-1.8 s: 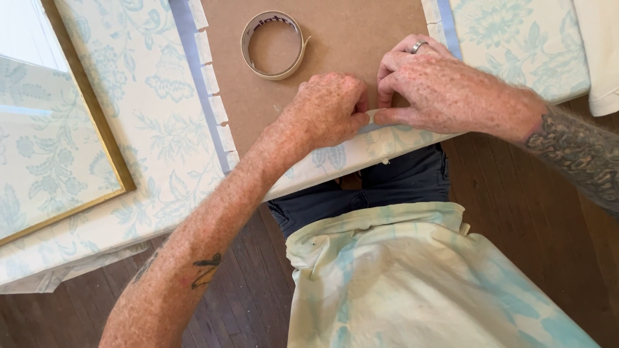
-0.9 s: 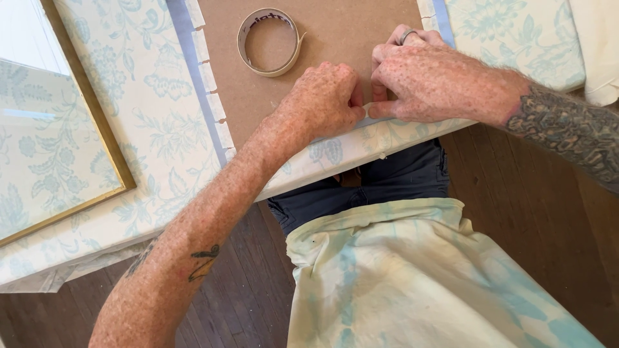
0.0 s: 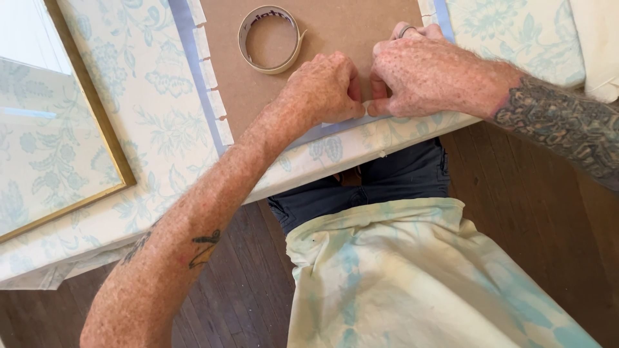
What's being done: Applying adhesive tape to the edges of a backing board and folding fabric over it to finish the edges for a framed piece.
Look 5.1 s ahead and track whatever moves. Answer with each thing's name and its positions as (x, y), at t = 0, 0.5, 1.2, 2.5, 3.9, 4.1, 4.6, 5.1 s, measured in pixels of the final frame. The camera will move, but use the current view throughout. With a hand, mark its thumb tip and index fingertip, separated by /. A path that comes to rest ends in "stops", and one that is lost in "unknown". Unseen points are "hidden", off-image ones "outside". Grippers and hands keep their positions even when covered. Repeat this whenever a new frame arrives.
roll of masking tape: (270, 40) (270, 40) (270, 40) (270, 40) (276, 44) (279, 43) (273, 55) (261, 25)
short strip of masking tape: hidden hidden hidden hidden (329, 56) (336, 48) (323, 42) (431, 52)
light blue fabric: (360, 121) (355, 120) (357, 119) (375, 110) (350, 118) stops
left hand: (354, 111)/(353, 108) (351, 117)/(340, 96) (380, 109)/(332, 83) (378, 153)/(360, 106) (307, 65)/(311, 35) (316, 61)/(322, 53) (311, 47)/(310, 51) (304, 36)/(307, 1)
right hand: (370, 113)/(390, 111) (368, 117)/(393, 105) (375, 112)/(397, 83) (403, 122)/(373, 91) (345, 56)/(339, 32) (337, 57)/(332, 37) (320, 45)/(320, 38) (437, 70)/(437, 43)

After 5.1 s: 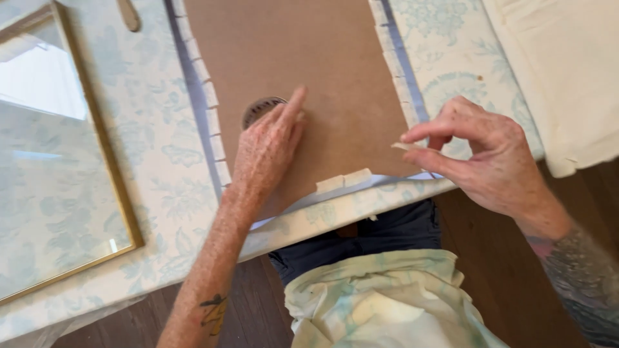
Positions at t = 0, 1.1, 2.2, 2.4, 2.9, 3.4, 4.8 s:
short strip of masking tape: (404, 146) (394, 176) (376, 171) (381, 166) (392, 153) (403, 140) (412, 177)
light blue fabric: (343, 190) (389, 180) (378, 180) (371, 183) (392, 178) (399, 175) (378, 177)
left hand: (301, 121)/(303, 95) (386, 173)/(391, 164) (371, 177)/(377, 157) (378, 193)/(385, 166) (381, 191)/(405, 132) (382, 179)/(401, 113) (366, 189)/(374, 162)
right hand: (410, 159)/(408, 141) (406, 197)/(406, 160) (414, 199)/(406, 171) (429, 189)/(429, 168) (433, 168)/(432, 159) (423, 184)/(424, 159) (417, 178)/(420, 172)

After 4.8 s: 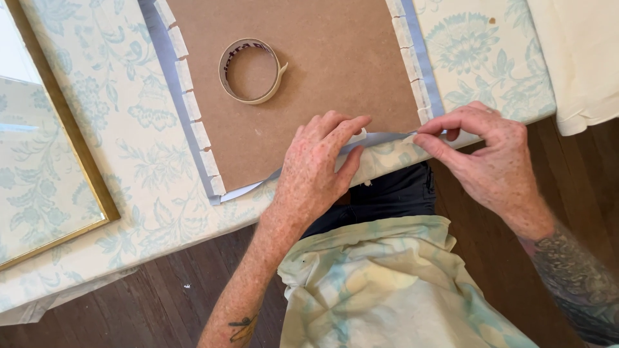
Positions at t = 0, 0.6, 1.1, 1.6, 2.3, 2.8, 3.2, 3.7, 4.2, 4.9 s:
short strip of masking tape: (411, 138) (392, 132) (385, 134) stops
light blue fabric: (372, 139) (360, 143) (382, 140) (381, 140) (379, 141) (380, 141) (373, 145) (380, 140) stops
left hand: (359, 153)/(369, 122) (387, 133)/(385, 122) (376, 128)/(387, 118) (372, 129)/(387, 115) (372, 133)/(384, 112) (373, 138)/(383, 118) (363, 134)/(379, 116) (373, 139)/(367, 134) (375, 138)/(366, 135) (371, 134)/(364, 135)
right hand: (415, 139)/(419, 133) (390, 136)/(392, 126) (390, 135)/(393, 119) (388, 135)/(396, 121) (385, 138)/(391, 119) (386, 140)/(387, 121) (387, 138)/(387, 120) (391, 143)/(391, 128) (388, 145)/(395, 137) (389, 143)/(400, 132)

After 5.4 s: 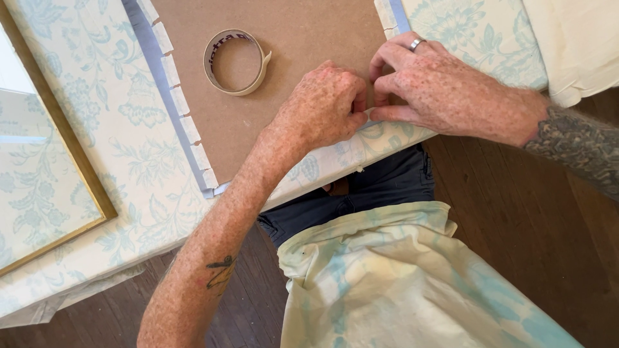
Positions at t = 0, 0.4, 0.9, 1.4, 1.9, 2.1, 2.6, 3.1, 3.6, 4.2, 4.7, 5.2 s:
light blue fabric: (368, 123) (368, 119) (366, 123) (368, 120) (367, 124) (343, 131) (343, 127) (344, 128) (345, 130) stops
left hand: (358, 115)/(354, 118) (355, 112)/(353, 118) (354, 114)/(349, 119) (358, 113)/(351, 116) (360, 116)/(351, 104) (370, 114)/(353, 95) (359, 112)/(347, 104) (358, 112)/(355, 106) (358, 110)/(350, 103) (361, 123)/(344, 105) stops
right hand: (373, 121)/(388, 104) (369, 118)/(396, 96) (368, 118)/(395, 99) (369, 116)/(397, 101) (369, 116)/(390, 104) (366, 114)/(384, 104) (370, 114)/(390, 103) (372, 113)/(393, 101) (371, 114)/(392, 105) (375, 119)/(399, 111) (380, 123)/(400, 101) (379, 120)/(404, 91)

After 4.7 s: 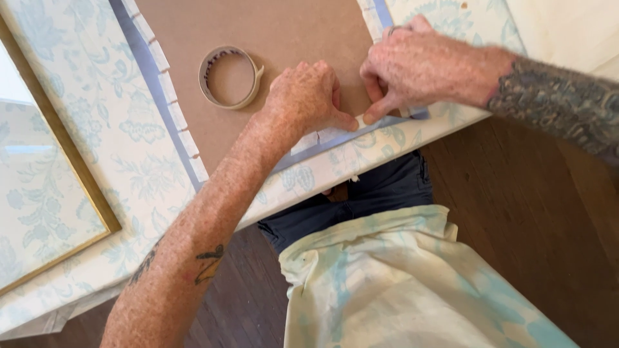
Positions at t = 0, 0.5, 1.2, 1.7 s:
light blue fabric: (339, 141) (340, 143) (367, 134) (368, 135)
left hand: (352, 134)/(334, 119) (351, 133)/(333, 121) (351, 145)/(351, 122) (349, 138)/(357, 117)
right hand: (370, 134)/(389, 111) (369, 130)/(392, 102) (427, 135)/(425, 103) (424, 114)/(428, 104)

